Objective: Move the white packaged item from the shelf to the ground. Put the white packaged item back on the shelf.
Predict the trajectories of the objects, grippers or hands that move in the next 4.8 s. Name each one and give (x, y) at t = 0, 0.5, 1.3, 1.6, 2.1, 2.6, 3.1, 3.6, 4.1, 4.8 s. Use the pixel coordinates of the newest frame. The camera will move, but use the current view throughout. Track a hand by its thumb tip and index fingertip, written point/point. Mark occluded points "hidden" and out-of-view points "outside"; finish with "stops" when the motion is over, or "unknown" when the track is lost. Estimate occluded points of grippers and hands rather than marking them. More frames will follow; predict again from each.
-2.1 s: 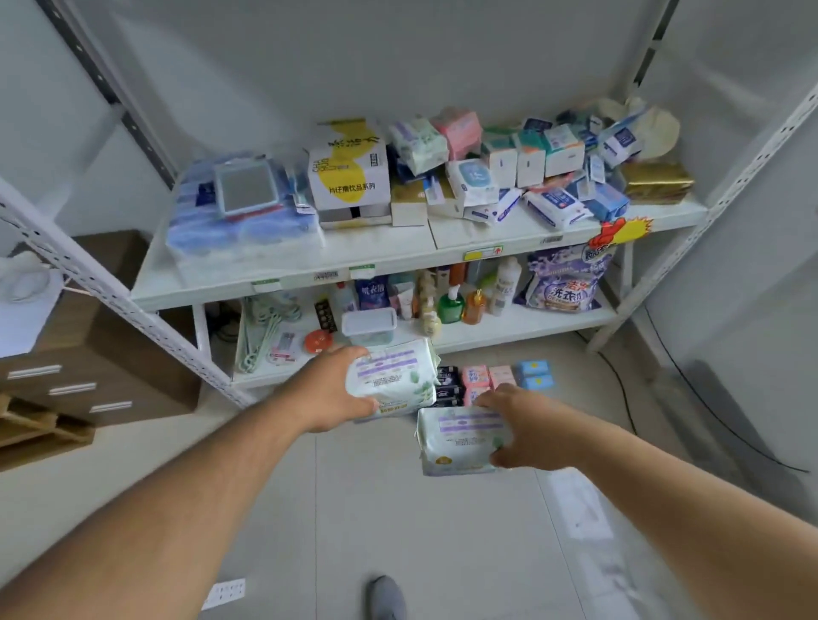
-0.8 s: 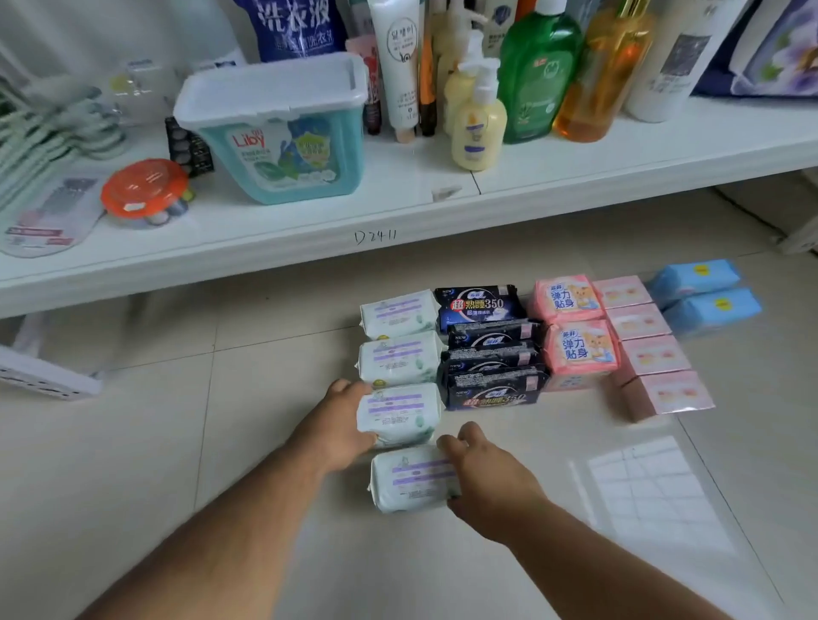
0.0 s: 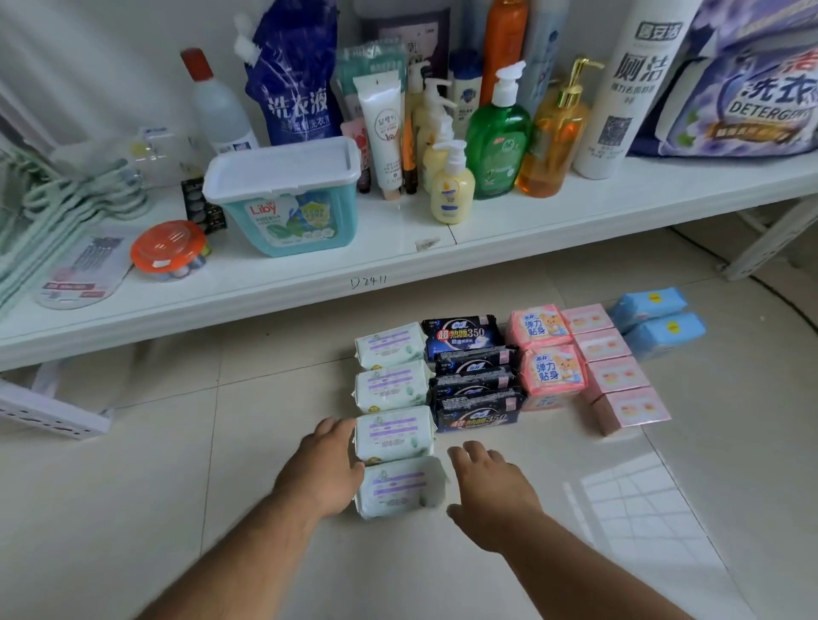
white pad pack with purple stripe: (395, 435) (395, 435) (395, 435) (395, 435) (395, 435) (395, 435) (395, 435) (400, 430) (381, 397) hidden
white pad pack with purple stripe: (400, 487) (400, 487) (400, 487) (400, 487) (400, 487) (400, 487) (400, 487) (397, 488) (425, 487) hidden
left hand: (360, 458)/(360, 416) (392, 452)/(379, 390) (407, 389)/(394, 210) unknown
right hand: (446, 501)/(452, 451) (503, 498)/(512, 426) outside unknown

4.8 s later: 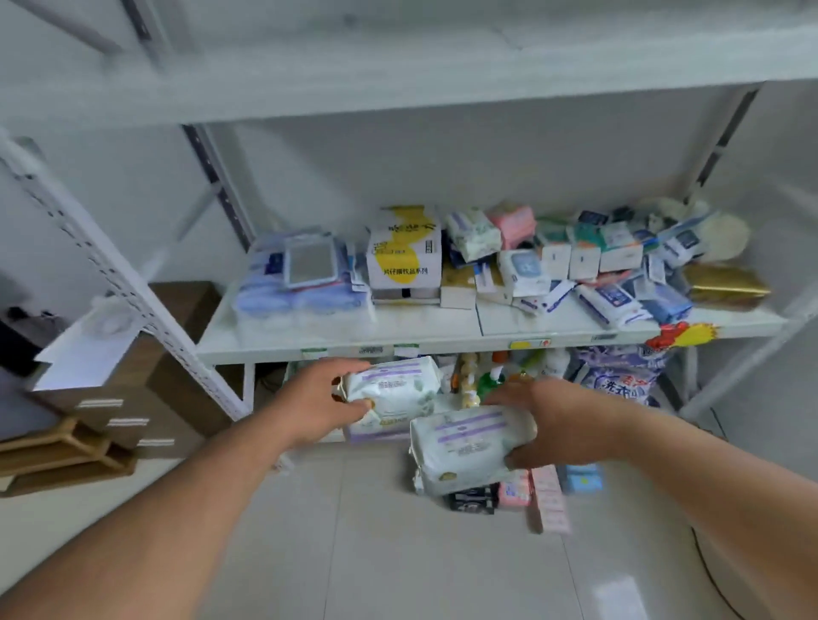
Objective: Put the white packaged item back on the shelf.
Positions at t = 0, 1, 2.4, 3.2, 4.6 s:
white pad pack with purple stripe: (391, 394) outside outside outside outside
white pad pack with purple stripe: (470, 447) (193, 38) outside (166, 9) (168, 14)
left hand: (370, 409)/(371, 368) outside outside outside outside
right hand: (509, 462)/(481, 403) (250, 55)/outside outside (179, 7)/outside outside

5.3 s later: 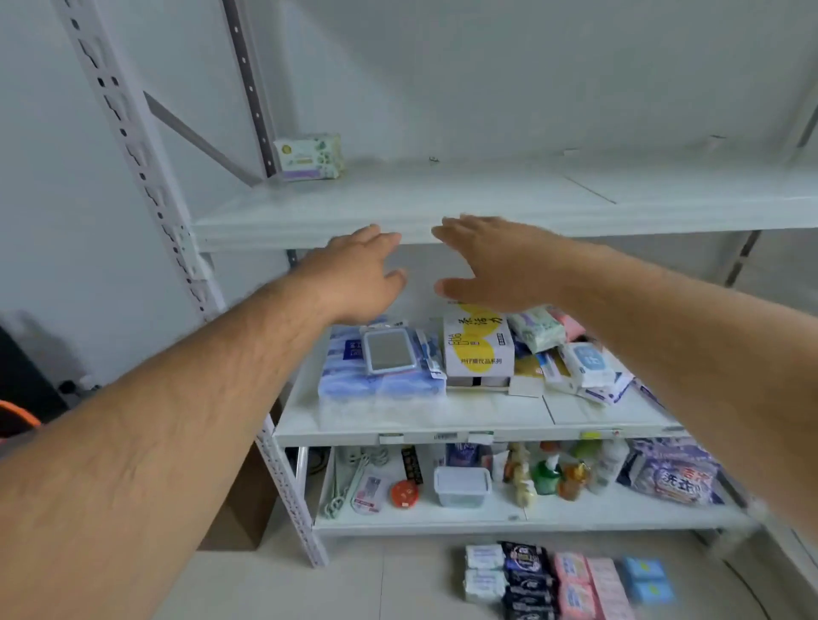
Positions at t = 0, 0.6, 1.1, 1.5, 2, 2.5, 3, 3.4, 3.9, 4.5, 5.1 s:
white pad pack with purple stripe: (484, 556) (484, 556) (484, 556) (484, 556) (484, 556) (485, 555) (481, 553) (474, 559) (470, 502) (402, 363) (268, 156)
white pad pack with purple stripe: (484, 585) (484, 585) (484, 585) (484, 585) (484, 585) (482, 583) (481, 588) (489, 594) (533, 546) (557, 414) (413, 194)
left hand: (406, 267)/(395, 224) (531, 550)/(513, 494) (513, 593)/(506, 561) (478, 573)/(475, 550) (474, 564)/(475, 541) (475, 565)/(476, 544) (470, 563)/(468, 542) (462, 576)/(458, 551) (455, 523)/(446, 482) (365, 377)/(364, 334) (236, 163)/(240, 132)
right hand: (433, 279)/(433, 217) (626, 582)/(606, 506) (600, 618)/(595, 570) (531, 587)/(537, 554) (502, 588)/(505, 562) (493, 590)/(497, 568) (493, 594)/(493, 573) (506, 601)/(505, 577) (562, 556)/(544, 515) (603, 440)/(560, 361) (451, 211)/(441, 162)

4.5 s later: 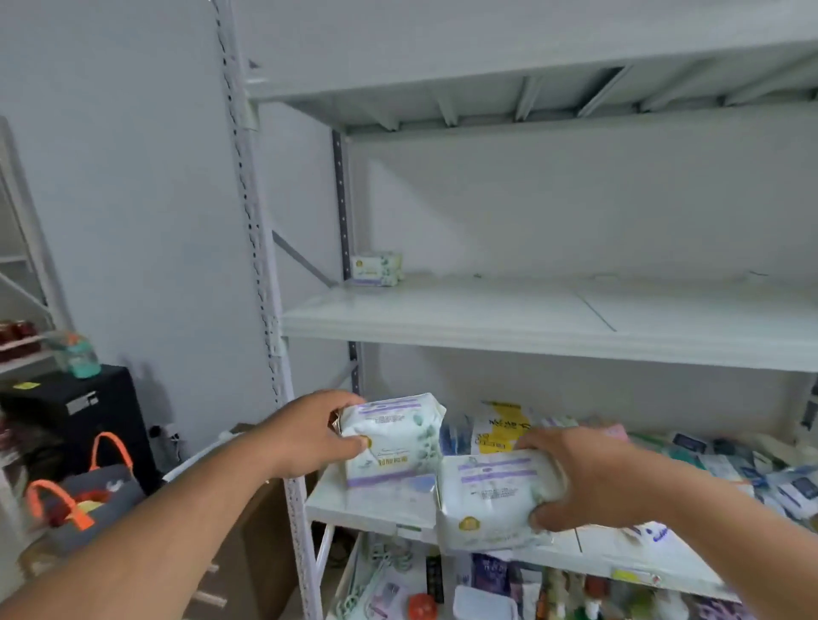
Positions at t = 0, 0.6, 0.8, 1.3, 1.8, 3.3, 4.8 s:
white pad pack with purple stripe: (391, 438) (333, 287) (354, 276) (366, 268) (354, 269) (356, 254) hidden
white pad pack with purple stripe: (498, 499) (418, 325) (422, 300) (412, 277) (379, 276) (356, 281) (361, 285)
left hand: (366, 446)/(372, 414) (315, 290)/(322, 271) (338, 277)/(343, 259) (352, 270)/(355, 257) (348, 271)/(351, 259) (339, 250)/(349, 267) (456, 540)/(455, 502)
right hand: (531, 526)/(514, 459) (440, 336)/(440, 303) (438, 307)/(440, 281) (428, 282)/(429, 263) (388, 278)/(394, 263) (362, 281)/(374, 269) (502, 571)/(515, 517)

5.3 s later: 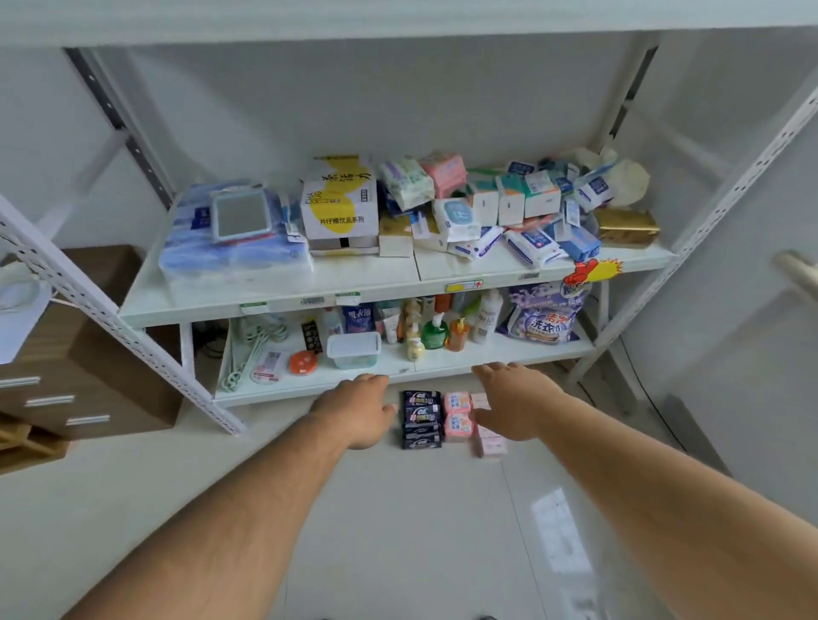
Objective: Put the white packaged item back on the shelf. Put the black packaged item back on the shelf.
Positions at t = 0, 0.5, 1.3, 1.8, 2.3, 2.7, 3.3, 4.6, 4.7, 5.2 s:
black pad pack: (422, 431) (422, 431) (422, 431) (420, 429) (413, 425) (394, 369) (330, 203) outside outside outside
black pad pack: (422, 442) (422, 442) (422, 442) (420, 440) (420, 443) (427, 386) (432, 212) outside outside outside
left hand: (395, 401)/(387, 370) (415, 415)/(408, 394) (407, 426)/(405, 413) (407, 428)/(409, 419) (397, 422)/(398, 424) (371, 376)/(374, 379) (263, 191)/(271, 201) outside outside outside
right hand: (469, 409)/(475, 365) (490, 429)/(492, 404) (439, 434)/(441, 423) (439, 437)/(436, 431) (444, 434)/(440, 435) (452, 379)/(450, 380) (482, 164)/(484, 183) outside outside outside

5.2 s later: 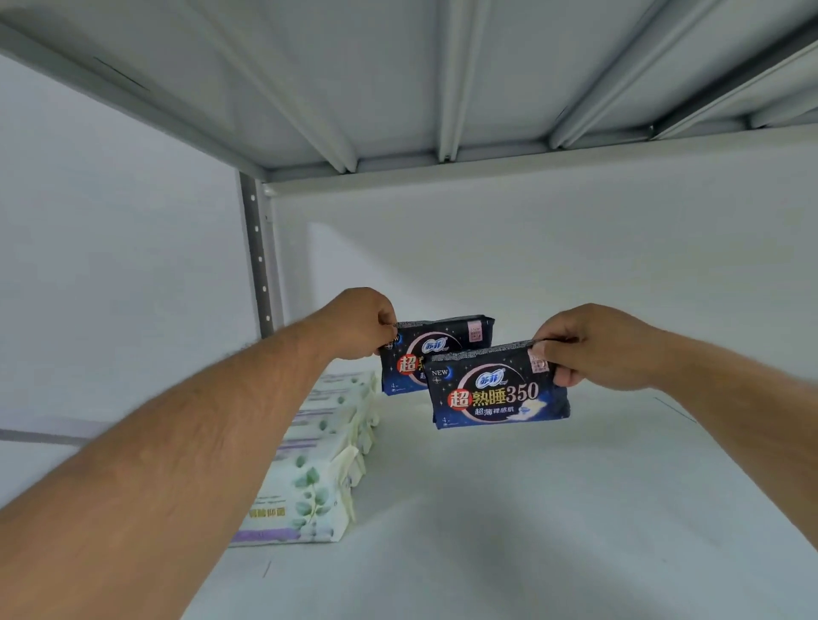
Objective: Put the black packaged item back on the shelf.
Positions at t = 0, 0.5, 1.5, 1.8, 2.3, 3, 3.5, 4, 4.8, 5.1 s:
black pad pack: (435, 349) (420, 363) (423, 369) (423, 369) (420, 370) (419, 369) hidden hidden hidden hidden
black pad pack: (497, 386) (451, 389) (429, 404) (424, 404) (420, 404) (427, 404) (427, 404) (427, 404) hidden hidden
left hand: (389, 330)/(389, 338) (391, 352)/(391, 357) (385, 371)/(400, 367) (388, 391)/(400, 370) (391, 383)/(395, 358) (392, 376)/(393, 345) (465, 453)/(446, 430) outside unknown
right hand: (540, 347)/(538, 363) (483, 362)/(482, 372) (461, 396)/(469, 371) (450, 404)/(452, 398) (450, 406)/(462, 388) (473, 396)/(491, 362) (534, 457)/(534, 394) outside unknown

